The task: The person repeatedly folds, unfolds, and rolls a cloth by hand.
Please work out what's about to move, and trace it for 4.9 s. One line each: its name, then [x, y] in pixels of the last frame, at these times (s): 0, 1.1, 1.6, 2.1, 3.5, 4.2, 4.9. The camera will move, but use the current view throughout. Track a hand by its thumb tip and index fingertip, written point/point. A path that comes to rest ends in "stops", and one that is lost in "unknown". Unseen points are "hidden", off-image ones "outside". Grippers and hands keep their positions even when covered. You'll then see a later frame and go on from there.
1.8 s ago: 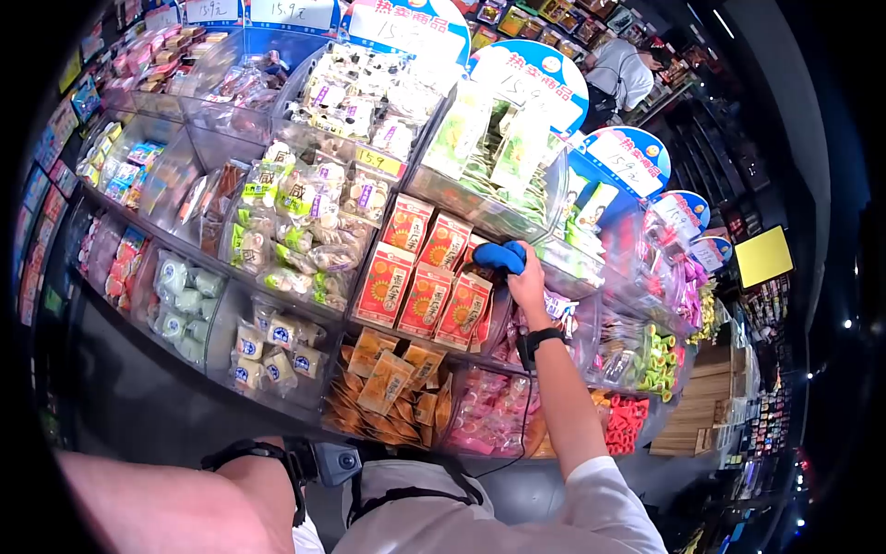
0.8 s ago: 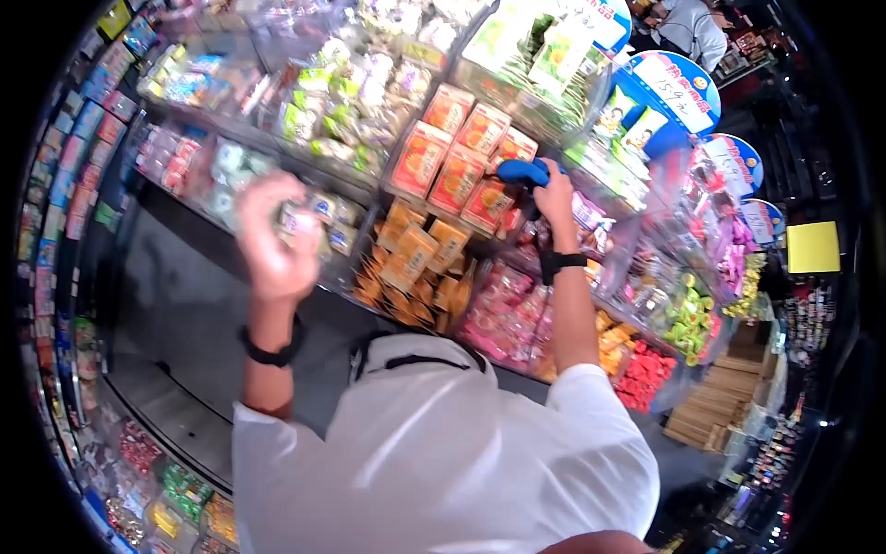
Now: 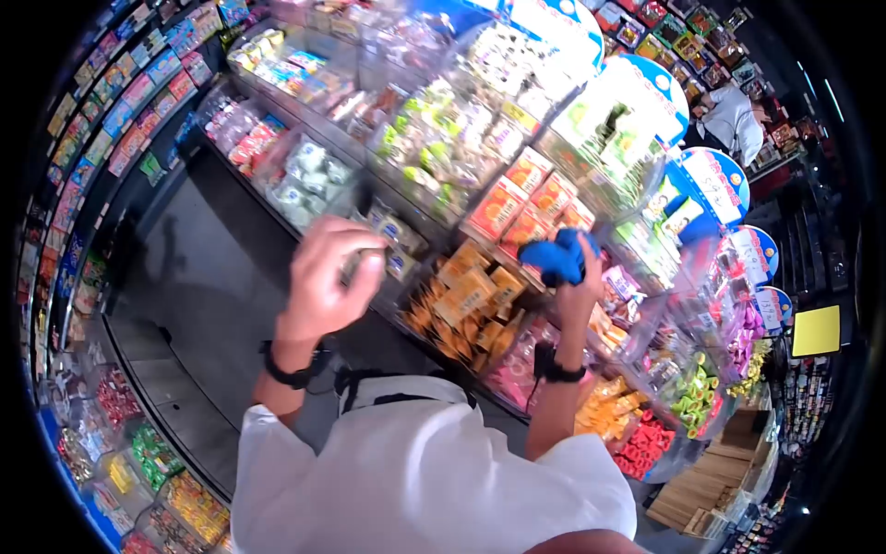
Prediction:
blue cloth: [556, 258] [282, 156] [280, 123] [308, 74] [322, 51] [290, 40] [292, 27]
right hand: [567, 273]/[579, 237] [291, 169]/[283, 137] [287, 128]/[288, 102] [309, 79]/[329, 59] [322, 62]/[340, 53] [284, 48]/[300, 38] [292, 33]/[305, 27]

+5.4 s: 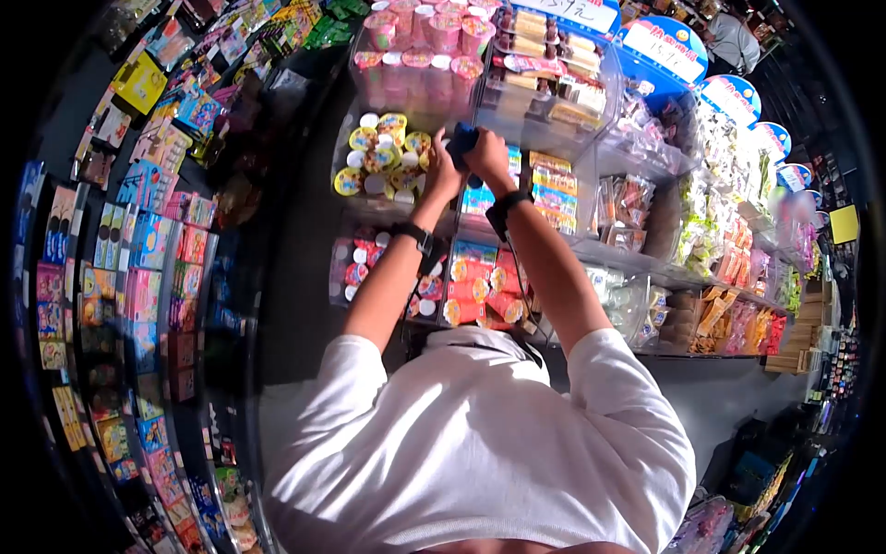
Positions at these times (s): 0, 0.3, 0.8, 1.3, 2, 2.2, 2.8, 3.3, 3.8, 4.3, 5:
blue cloth: [461, 144] [461, 223] [451, 278] [443, 277] [450, 243] [451, 249] [418, 312] [391, 315] [377, 311] [331, 302] [335, 261]
left hand: [470, 164]/[445, 130] [472, 245]/[465, 199] [450, 293]/[447, 256] [435, 294]/[439, 266] [438, 262]/[449, 229] [440, 262]/[449, 236] [403, 315]/[410, 305] [376, 320]/[387, 299] [364, 313]/[372, 296] [321, 300]/[311, 293] [322, 269]/[317, 263]
right hand: [469, 149]/[474, 137] [462, 228]/[461, 208] [452, 282]/[454, 258] [438, 283]/[450, 265] [440, 241]/[456, 239] [440, 253]/[459, 245] [413, 323]/[427, 305] [396, 327]/[393, 302] [382, 318]/[380, 301] [331, 306]/[328, 283] [332, 272]/[347, 252]

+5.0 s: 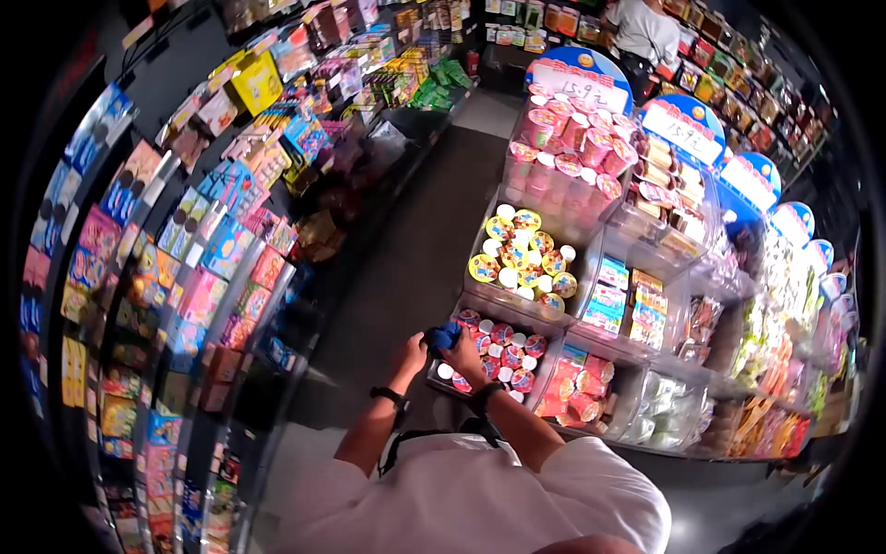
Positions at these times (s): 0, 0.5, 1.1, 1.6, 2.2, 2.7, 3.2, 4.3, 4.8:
blue cloth: [442, 338] [445, 334] [451, 323] [451, 309] [449, 370] [447, 297] [438, 351] [507, 401] [524, 413]
left hand: [424, 342]/[418, 334] [434, 324]/[437, 326] [456, 320]/[444, 323] [444, 310]/[464, 301] [416, 362]/[437, 375] [431, 307]/[461, 290] [422, 355]/[449, 345] [483, 410]/[502, 399] [501, 434]/[526, 415]
right hand: [439, 348]/[457, 332] [441, 344]/[457, 343] [441, 331]/[459, 335] [451, 314]/[466, 313] [421, 378]/[436, 375] [450, 306]/[467, 298] [434, 359]/[449, 353] [497, 420]/[509, 410] [513, 435]/[523, 429]

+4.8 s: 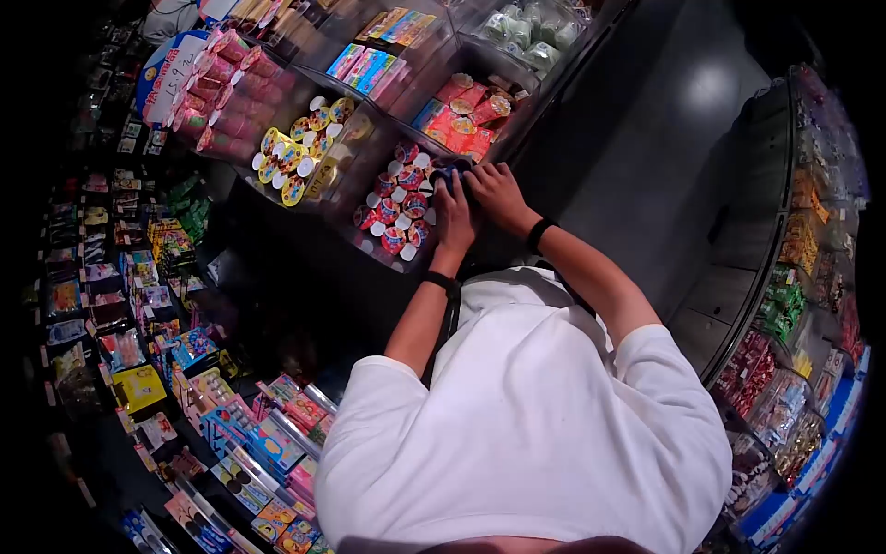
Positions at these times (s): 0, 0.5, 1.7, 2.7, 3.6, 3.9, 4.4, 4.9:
blue cloth: [451, 173] [486, 148] [550, 60] [591, 38] [610, 5] [606, 17] outside outside
left hand: [475, 205]/[453, 171] [494, 167]/[493, 137] [545, 68]/[541, 50] [593, 51]/[570, 32] [607, 19]/[602, 3] [599, 26]/[595, 8] outside outside
right hand: [476, 192]/[470, 178] [508, 160]/[503, 147] [563, 72]/[557, 55] [603, 38]/[592, 24] [619, 13]/outside [613, 20]/[598, 3] outside outside

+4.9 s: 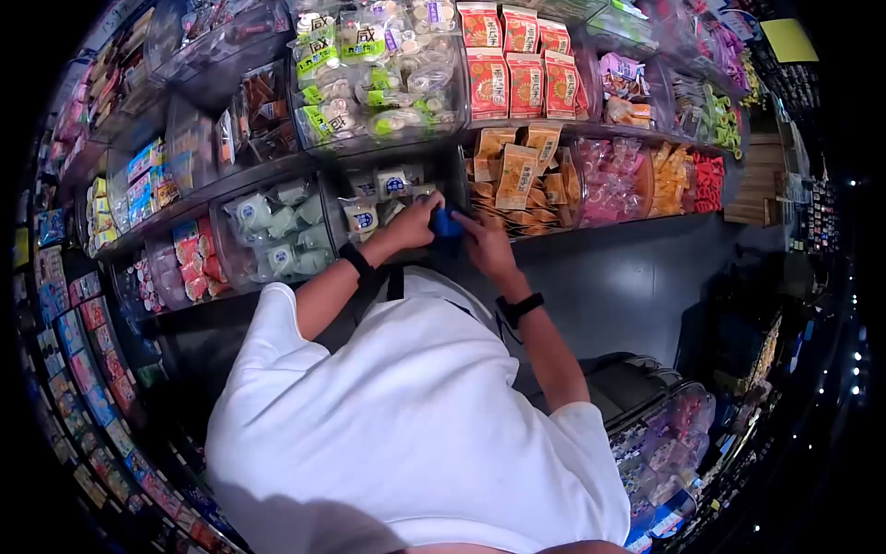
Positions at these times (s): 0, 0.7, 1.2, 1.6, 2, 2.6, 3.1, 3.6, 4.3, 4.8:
blue cloth: [444, 224] [476, 236] [470, 223] [467, 210] [467, 184] [468, 180] [468, 224] [455, 257] [443, 262] [294, 279]
left hand: [432, 233]/[439, 208] [470, 235]/[472, 215] [469, 229]/[456, 209] [473, 220]/[451, 199] [477, 199]/[449, 177] [479, 196]/[445, 172] [464, 242]/[452, 215] [449, 263]/[444, 248] [428, 261]/[427, 253] [297, 292]/[289, 284]
right hand: [467, 236]/[455, 216] [494, 242]/[487, 228] [496, 231]/[481, 220] [491, 213]/[480, 208] [491, 193]/[488, 191] [489, 208]/[472, 180] [490, 241]/[480, 222] [469, 269]/[469, 255] [447, 267]/[448, 261] [313, 289]/[298, 278]

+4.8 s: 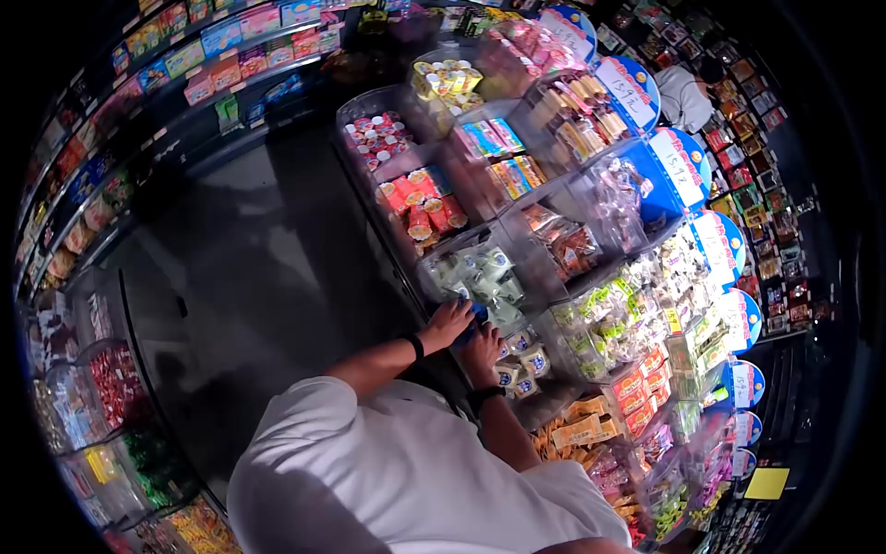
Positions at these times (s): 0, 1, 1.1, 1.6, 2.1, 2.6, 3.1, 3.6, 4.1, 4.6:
blue cloth: [473, 319] [381, 188] [381, 188] [382, 161] [347, 111] [354, 135] [354, 119] [355, 104] [357, 98] [378, 94]
left hand: [461, 323]/[467, 314] [379, 188]/[382, 181] [380, 191]/[383, 187] [375, 160]/[389, 157] [329, 117]/[341, 111] [348, 147]/[355, 145] [349, 152]/[352, 156] [344, 102]/[359, 98] [348, 95]/[366, 95] [370, 94]/[381, 89]
right hand: [470, 337]/[475, 322] [385, 202]/[394, 181] [388, 186]/[394, 168] [377, 162]/[386, 153] [328, 128]/[339, 112] [357, 128]/[363, 118] [353, 148]/[372, 142] [358, 108]/[372, 99] [347, 96]/[367, 100] [385, 92]/[384, 101]

